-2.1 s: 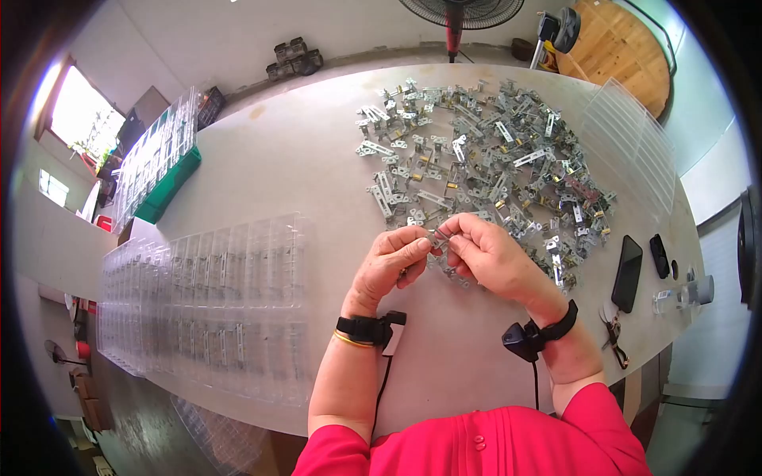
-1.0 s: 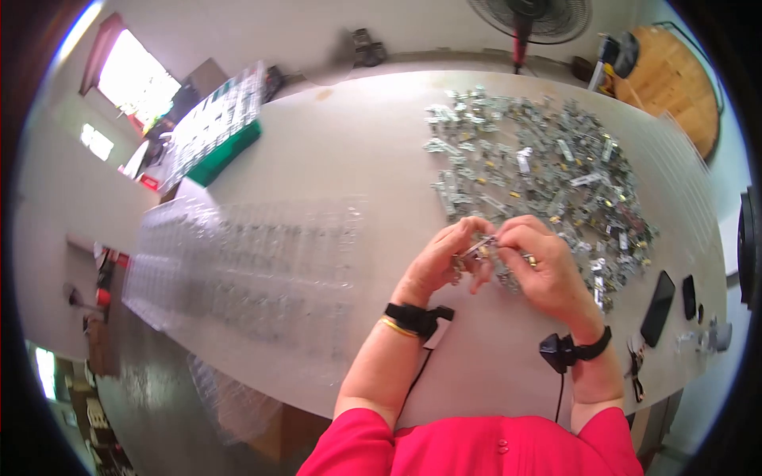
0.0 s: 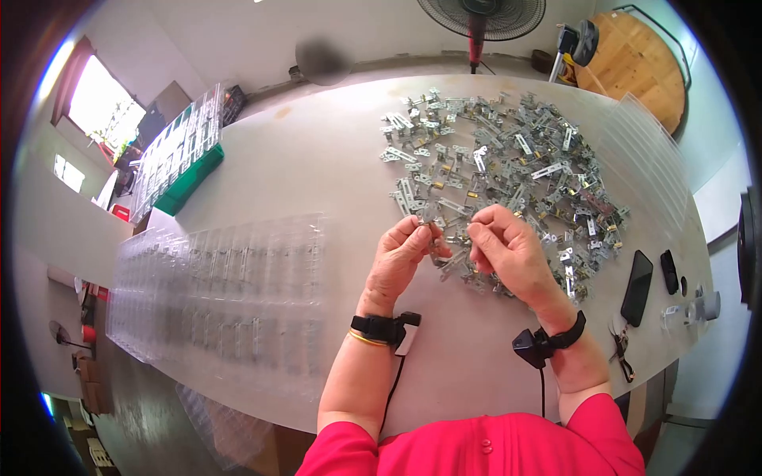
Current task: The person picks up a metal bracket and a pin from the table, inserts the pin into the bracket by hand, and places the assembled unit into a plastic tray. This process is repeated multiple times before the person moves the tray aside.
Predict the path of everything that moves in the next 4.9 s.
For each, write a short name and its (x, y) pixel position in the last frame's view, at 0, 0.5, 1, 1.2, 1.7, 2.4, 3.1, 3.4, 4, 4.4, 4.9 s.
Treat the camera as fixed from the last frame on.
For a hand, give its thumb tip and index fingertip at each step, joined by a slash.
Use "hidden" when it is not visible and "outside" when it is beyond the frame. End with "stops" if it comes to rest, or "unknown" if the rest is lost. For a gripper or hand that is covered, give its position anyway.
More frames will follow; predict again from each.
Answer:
slotted metal bracket: (432, 236) (433, 248) (445, 243) (449, 237) (451, 242) (435, 245) (441, 253) (446, 255) (449, 231) (457, 234) (466, 226)
thin metal pin: (468, 224) (454, 236) (457, 237) (459, 236) (462, 234) (457, 235) (461, 237) (459, 242) (470, 226) (470, 230) (485, 211)
left hand: (420, 227)/(436, 228) (431, 229)/(440, 242) (443, 237)/(442, 246) (448, 241)/(446, 250) (459, 250)/(453, 254) (425, 227)/(435, 239) (442, 241)/(442, 251) (448, 248)/(446, 256) (452, 240)/(446, 240) (449, 232)/(449, 236) (449, 234)/(461, 241)
right hand: (476, 226)/(473, 230) (464, 242)/(465, 242) (464, 243)/(465, 235) (460, 246)/(462, 244) (470, 240)/(472, 239) (467, 240)/(469, 244) (472, 238)/(465, 239) (467, 240)/(462, 248) (478, 232)/(479, 233) (478, 230)/(478, 235) (490, 217)/(487, 222)

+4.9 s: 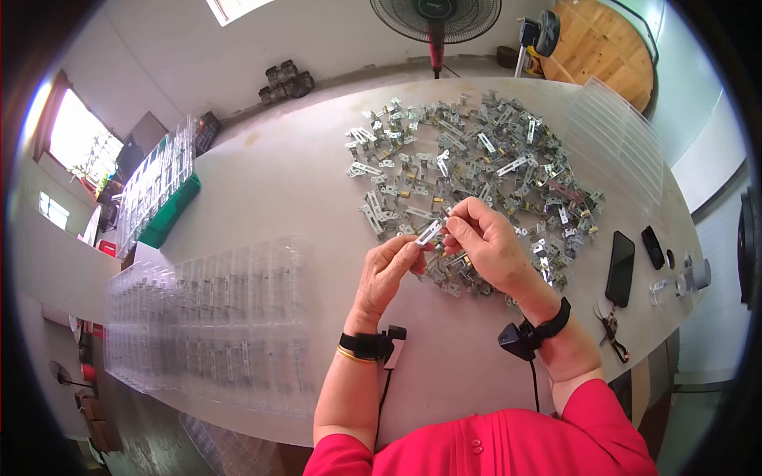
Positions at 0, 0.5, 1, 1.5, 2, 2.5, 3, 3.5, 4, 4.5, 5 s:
slotted metal bracket: (430, 232) (424, 226) (430, 230) (427, 230) (428, 226) (434, 243) (437, 237) (396, 244) (261, 244) (237, 282) (243, 282)
thin metal pin: (446, 215) (437, 230) (439, 229) (436, 233) (444, 213) (436, 219) (437, 215) (446, 210) (440, 232) (439, 243) (436, 247)
left hand: (414, 242)/(429, 247) (416, 238)/(415, 226) (424, 244)/(418, 228) (423, 244)/(419, 229) (415, 240)/(421, 233) (426, 242)/(430, 237) (442, 249)/(430, 233) (407, 231)/(401, 223) (263, 266)/(258, 265) (235, 297)/(231, 296) (236, 297)/(230, 294)
right hand: (451, 220)/(450, 226) (443, 234)/(446, 234) (445, 233)/(451, 235) (441, 242)/(448, 245) (451, 220)/(451, 221) (443, 224)/(438, 226) (445, 223)/(442, 224) (456, 218)/(455, 219) (453, 238)/(454, 242) (452, 251)/(453, 251) (454, 254)/(454, 254)

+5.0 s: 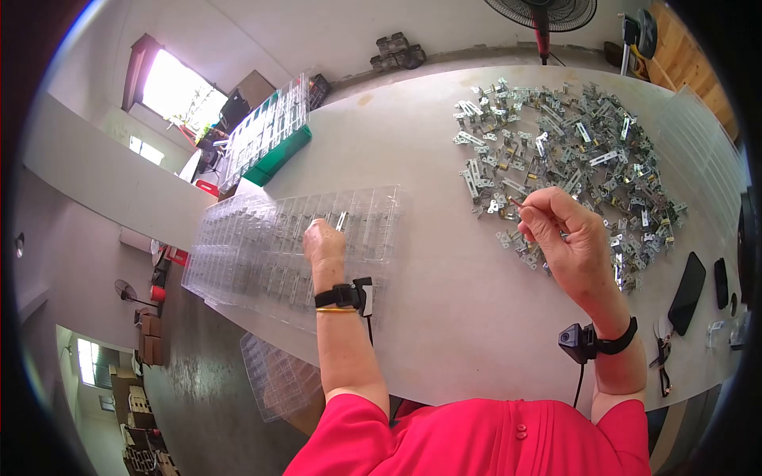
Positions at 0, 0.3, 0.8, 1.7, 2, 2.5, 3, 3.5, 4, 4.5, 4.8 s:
slotted metal bracket: (475, 173) (475, 173) (475, 173) (486, 183) (504, 196) (516, 216) (511, 219) (499, 212) (503, 211) (513, 216) (515, 222)
thin metal pin: (516, 203) (535, 187) (544, 183) (527, 189) (524, 186) (522, 184) (522, 183) (516, 199) (516, 202) stops
left hand: (331, 234)/(327, 231) (346, 219)/(340, 218) (476, 180)/(473, 182) (487, 194)/(485, 194) (502, 207)/(500, 203) (507, 228)/(508, 223) (510, 208)/(515, 207) (494, 196)/(504, 205) (498, 198)/(503, 205) (511, 210)/(512, 216) (519, 218)/(520, 222)
right hand: (529, 213)/(530, 214) (546, 197)/(545, 201) (554, 195)/(553, 195) (536, 197)/(535, 200) (533, 198)/(534, 197) (528, 189)/(527, 192) (528, 188)/(530, 188) (525, 203)/(529, 204) (524, 207)/(529, 204) (519, 211)/(521, 209) (528, 204)/(531, 205)

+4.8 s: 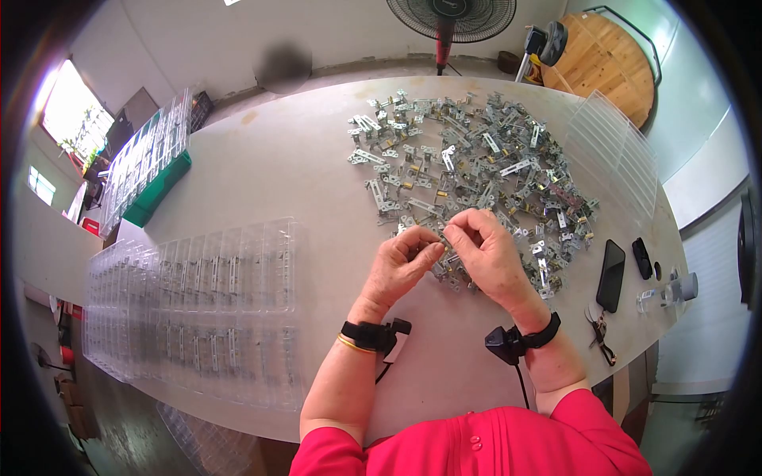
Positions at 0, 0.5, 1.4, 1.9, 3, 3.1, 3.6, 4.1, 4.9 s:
slotted metal bracket: (433, 246) (407, 242) (430, 238) (440, 250) (410, 219) (404, 219) (418, 246) (417, 248) (430, 241)
left hand: (442, 244)/(441, 247) (403, 223)/(410, 228) (422, 235)/(423, 239) (440, 249)/(439, 253) (398, 224)/(414, 208) (391, 220)/(407, 208) (408, 226)/(420, 233) (417, 232)/(421, 240) (438, 249)/(435, 250)
right hand: (451, 228)/(454, 228) (448, 230)/(449, 232) (452, 226)/(443, 232) (451, 229)/(451, 235) (460, 215)/(453, 220) (452, 222)/(447, 229) (449, 233)/(447, 234) (448, 237)/(450, 240) (450, 240)/(451, 240)

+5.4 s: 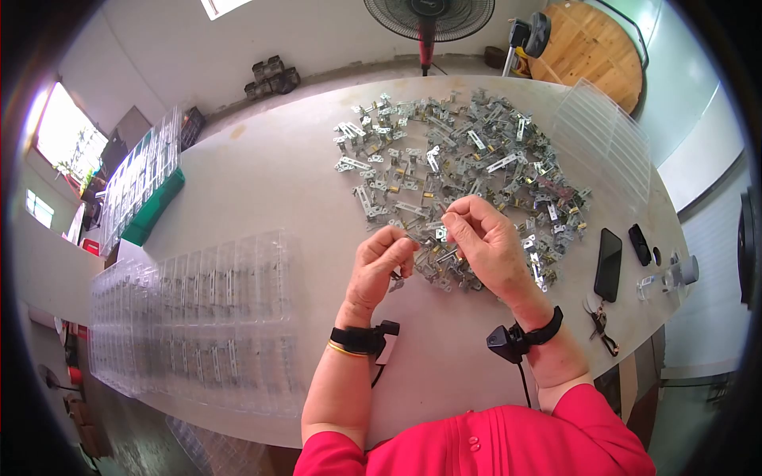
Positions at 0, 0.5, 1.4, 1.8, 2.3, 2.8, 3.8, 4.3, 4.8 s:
slotted metal bracket: (404, 263) (400, 249) (416, 248) (418, 250) (421, 253) (422, 240) (410, 241) (412, 217) (427, 215)
thin metal pin: (444, 213) (425, 232) (430, 236) (431, 241) (444, 215) (430, 235) (442, 214) (430, 225) (427, 232)
left hand: (411, 241)/(415, 250) (395, 234)/(402, 243) (418, 249)/(417, 253) (423, 252)/(420, 257) (430, 254)/(425, 257) (432, 252)/(416, 247) (413, 240)/(414, 239) (408, 235)/(404, 233) (416, 236)/(409, 236)
right hand: (448, 220)/(447, 223) (435, 238)/(438, 240) (441, 228)/(429, 235) (436, 235)/(435, 243) (448, 218)/(447, 225) (436, 235)/(435, 243) (449, 214)/(445, 220) (438, 228)/(441, 225) (436, 229)/(443, 228)

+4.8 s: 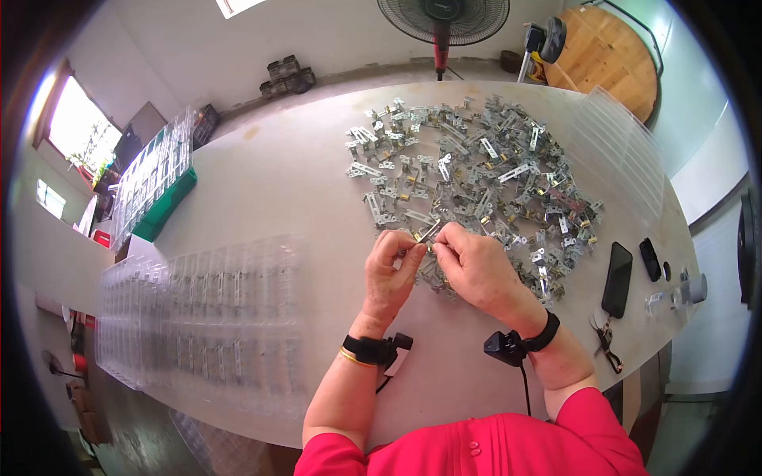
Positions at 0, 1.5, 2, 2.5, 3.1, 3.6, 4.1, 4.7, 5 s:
slotted metal bracket: (430, 232) (439, 267) (279, 302) (247, 356) (257, 355) (262, 379) stops
slotted metal bracket: (374, 206) (374, 206) (374, 206) (374, 206) (374, 206) (373, 203) (373, 201) (380, 197) (399, 206)
thin metal pin: (433, 244) (485, 207) (518, 264) (527, 303) (541, 298) (577, 287) (530, 281) (514, 286) (505, 295)
left hand: (423, 246)/(416, 246) (448, 255)/(437, 245) (287, 316)/(278, 315) (256, 365)/(248, 367) (261, 355)/(246, 352) (414, 217)/(412, 218) (378, 203)/(365, 213) (380, 207)/(374, 210) (403, 227)/(400, 229)
right hand: (443, 241)/(450, 240) (490, 214)/(488, 209) (533, 271)/(529, 268) (538, 306)/(537, 300) (551, 303)/(554, 298) (584, 295)/(589, 286) (544, 288)/(549, 279) (533, 293)/(541, 286) (521, 303)/(528, 294)

